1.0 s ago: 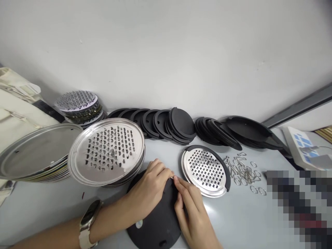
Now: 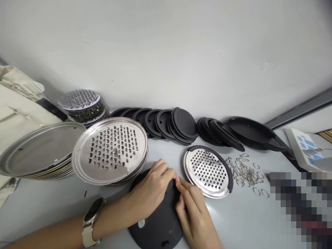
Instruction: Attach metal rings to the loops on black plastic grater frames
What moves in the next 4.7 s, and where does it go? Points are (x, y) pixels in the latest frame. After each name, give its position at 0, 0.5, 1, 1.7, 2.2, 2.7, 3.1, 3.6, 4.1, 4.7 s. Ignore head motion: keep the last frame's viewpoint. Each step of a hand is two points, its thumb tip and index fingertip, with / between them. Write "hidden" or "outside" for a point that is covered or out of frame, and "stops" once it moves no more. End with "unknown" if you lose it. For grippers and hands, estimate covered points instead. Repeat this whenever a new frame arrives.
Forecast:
right hand: (179, 198)/(173, 182) (178, 199)/(173, 181) (179, 199)/(173, 183) (179, 200)/(175, 184) (180, 201)/(175, 184) (181, 199)/(185, 179) (181, 196)/(180, 176) (181, 196)/(178, 176) (181, 197)/(182, 178) (180, 196)/(182, 178)

